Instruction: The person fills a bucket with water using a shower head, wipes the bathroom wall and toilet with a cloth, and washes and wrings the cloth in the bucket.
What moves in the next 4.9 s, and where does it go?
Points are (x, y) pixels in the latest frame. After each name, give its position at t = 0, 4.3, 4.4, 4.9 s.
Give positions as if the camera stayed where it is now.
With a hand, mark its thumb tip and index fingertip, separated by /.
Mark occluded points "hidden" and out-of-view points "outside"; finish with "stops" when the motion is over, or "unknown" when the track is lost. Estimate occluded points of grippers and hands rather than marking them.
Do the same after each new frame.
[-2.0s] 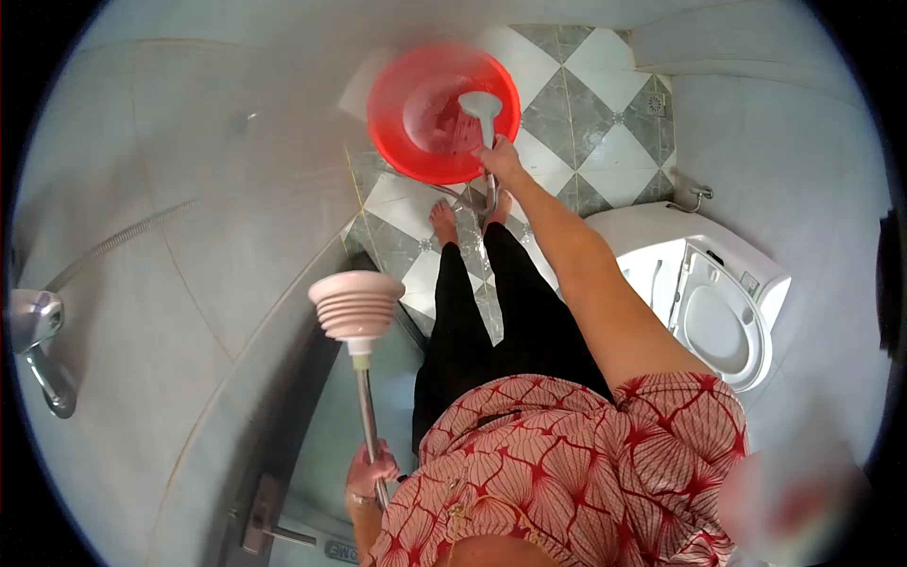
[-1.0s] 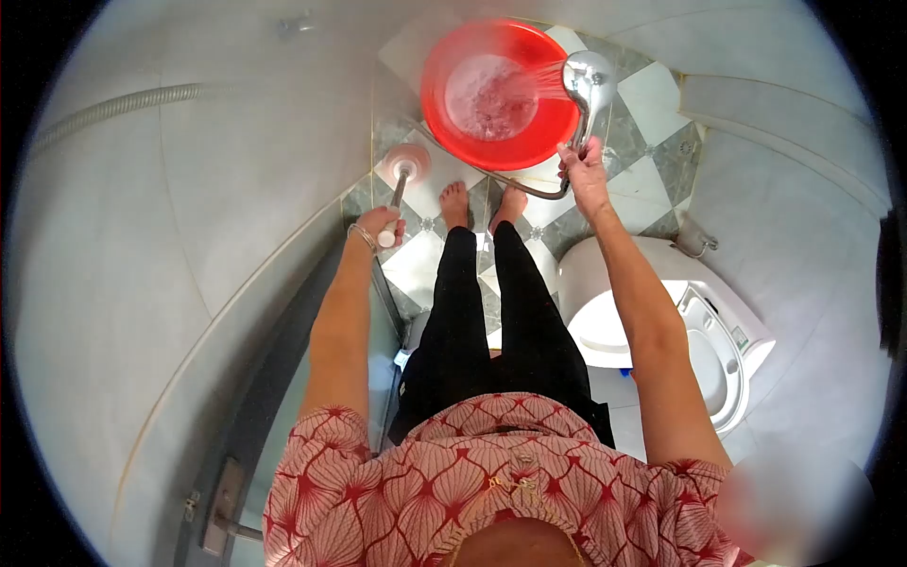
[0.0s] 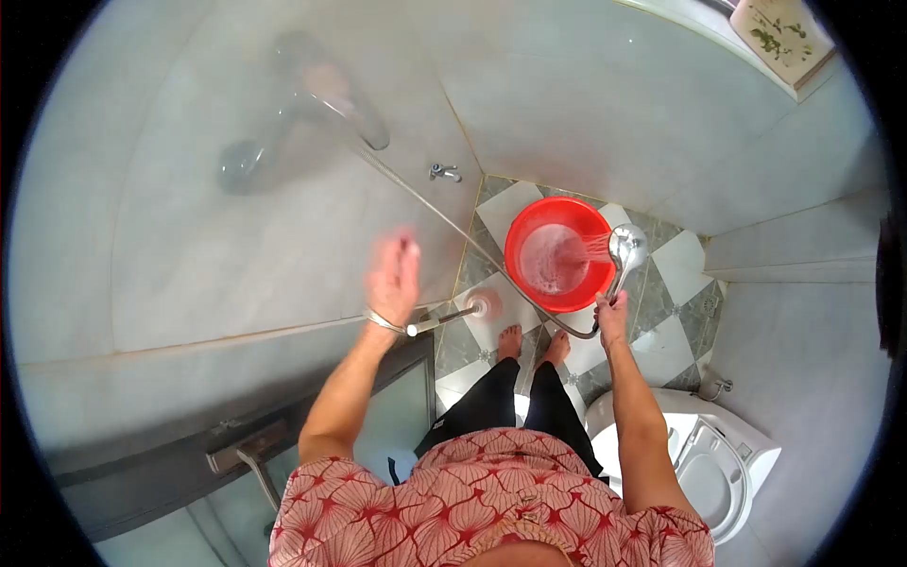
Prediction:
pink plunger with metal handle: (461, 312) (458, 262) (466, 264) (524, 324)
left hand: (412, 251)/(408, 234) (426, 278)/(422, 278) (424, 278)/(421, 279) (468, 305)/(467, 296)
right hand: (599, 287)/(608, 291) (609, 176)/(611, 168) (622, 252)/(622, 248) (559, 454)/(556, 452)

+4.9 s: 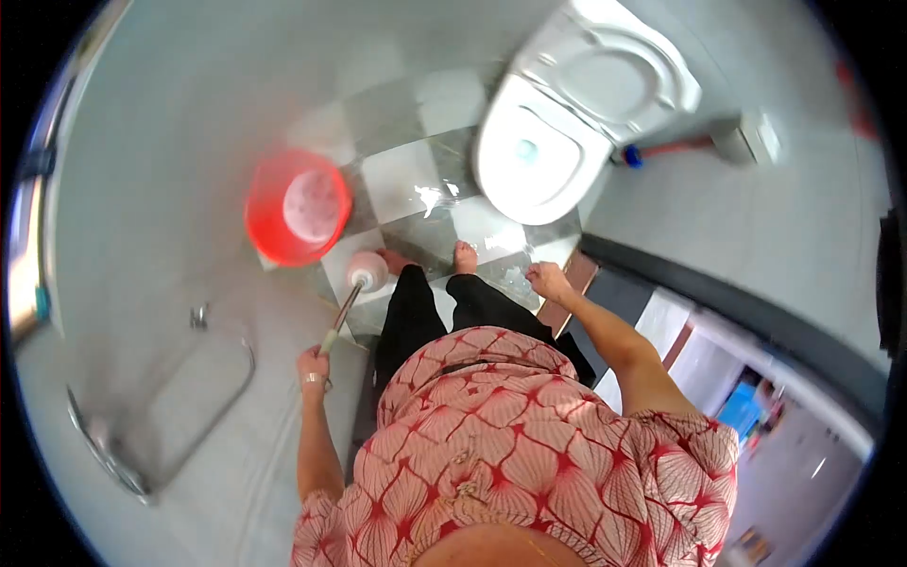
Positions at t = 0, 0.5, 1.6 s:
pink plunger with metal handle: (354, 295) (443, 247) (519, 250)
left hand: (323, 350)/(320, 345) (375, 283)/(371, 271) (491, 258)/(481, 257)
right hand: (530, 274)/(529, 275) (589, 278)/(585, 278) (820, 266)/(823, 260)

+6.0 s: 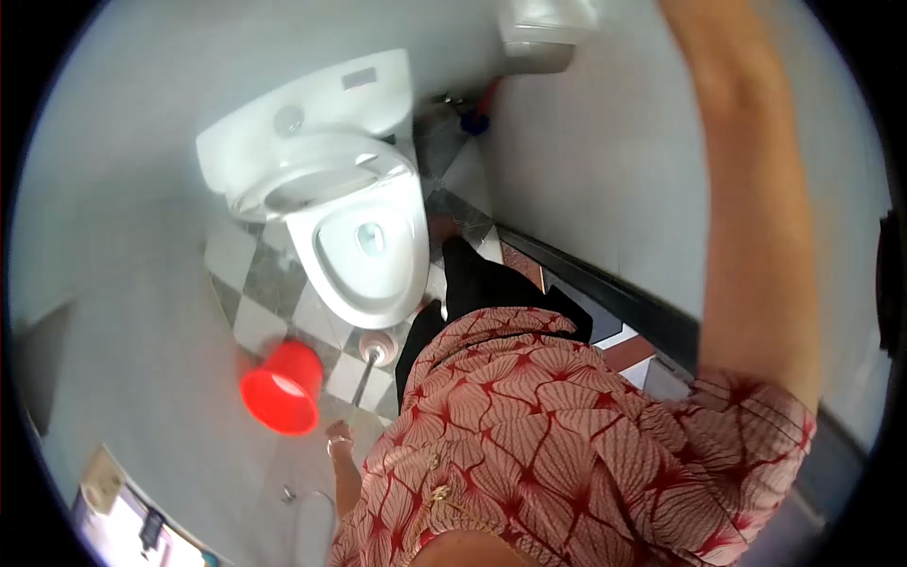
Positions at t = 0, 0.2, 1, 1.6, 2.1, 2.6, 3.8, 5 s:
pink plunger with metal handle: hidden hidden (354, 367) (356, 373) (357, 377) (327, 358) (332, 321) (324, 316)
white cloth: hidden hidden hidden hidden hidden (499, 346) (448, 73) (448, 63)

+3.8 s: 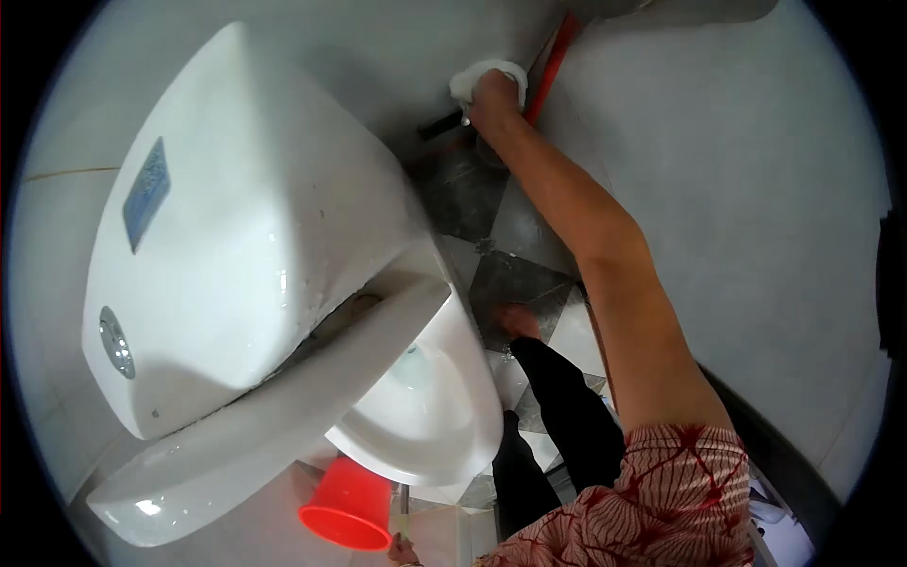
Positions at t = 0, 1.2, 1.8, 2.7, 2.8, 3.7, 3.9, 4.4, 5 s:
pink plunger with metal handle: (401, 503) (390, 505) (395, 505) (392, 514) (396, 517) (383, 499) (390, 507) (387, 526) (389, 508)
white cloth: (482, 79) (489, 61) (452, 123) (399, 108) (390, 106) (410, 110) (395, 118) (308, 45) (444, 87)
left hand: (403, 534)/(398, 529) (393, 540)/(388, 531) (399, 536)/(390, 527) (393, 549)/(389, 540) (393, 546)/(391, 539) (381, 531)/(377, 523) (388, 534)/(385, 529) (386, 549)/(388, 548) (387, 533)/(384, 527)
right hand: (465, 74)/(464, 71) (492, 83)/(493, 78) (456, 142)/(453, 129) (408, 94)/(405, 100) (392, 92)/(391, 95) (387, 109)/(397, 106) (395, 101)/(399, 102) (297, 33)/(322, 26) (442, 83)/(451, 82)

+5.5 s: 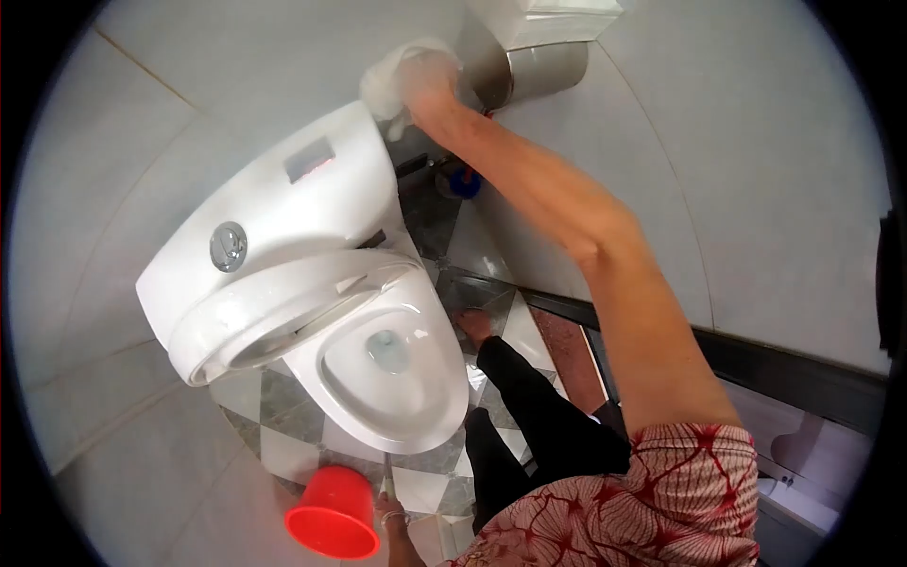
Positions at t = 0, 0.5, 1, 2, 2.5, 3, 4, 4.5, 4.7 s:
pink plunger with metal handle: (388, 471) (384, 452) (387, 479) (377, 499) (384, 488) (388, 478) (380, 459) (391, 465) (390, 470)
white cloth: (393, 82) (417, 123) (389, 81) (79, 252) (787, 312) (593, 272) (522, 253) (490, 208) (504, 231)
left hand: (390, 496)/(393, 499) (386, 473)/(389, 475) (395, 495)/(392, 497) (381, 525)/(374, 522) (392, 509)/(385, 502) (400, 502)/(388, 498) (379, 484)/(371, 479) (387, 488)/(381, 486) (390, 494)/(384, 492)
right hand: (415, 93)/(423, 86) (423, 120)/(424, 116) (404, 59)/(410, 62) (67, 212)/(73, 189) unknown

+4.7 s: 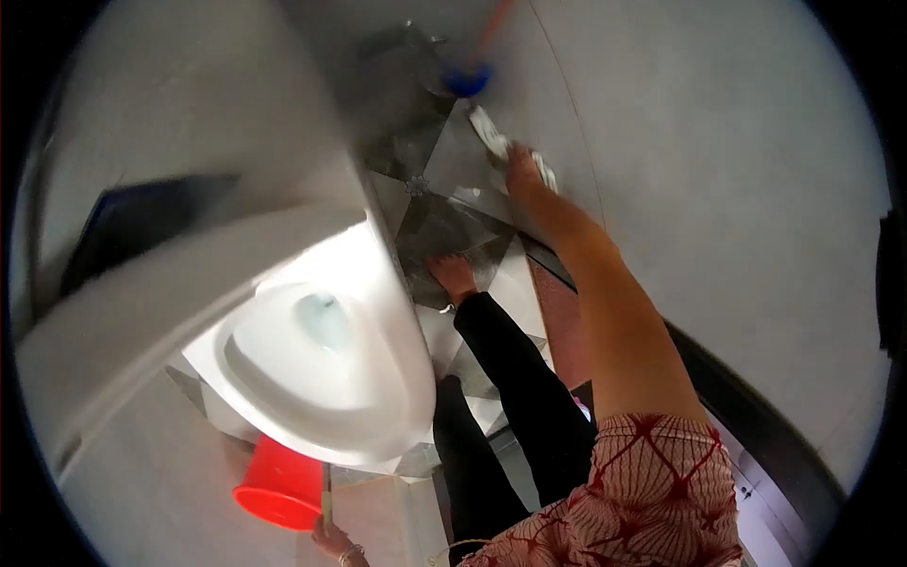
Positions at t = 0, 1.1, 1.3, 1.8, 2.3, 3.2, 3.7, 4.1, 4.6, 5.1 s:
pink plunger with metal handle: (326, 485) (322, 483) (314, 486) (321, 502) (321, 531) (332, 532) (346, 543) outside outside hidden
white cloth: (507, 147) (524, 203) (558, 282) hidden hidden outside outside outside outside (288, 545)
left hand: (328, 519)/(321, 514) (320, 523)/(313, 517) (316, 525)/(309, 519) (330, 535)/(321, 528) (324, 554)/(313, 547) (335, 559)/(326, 551) (349, 566)/(333, 562) outside outside (315, 560)/(313, 554)
right hand: (511, 177)/(511, 163) (524, 222)/(530, 211) (562, 279)/(565, 274) (861, 207)/(854, 151) unknown

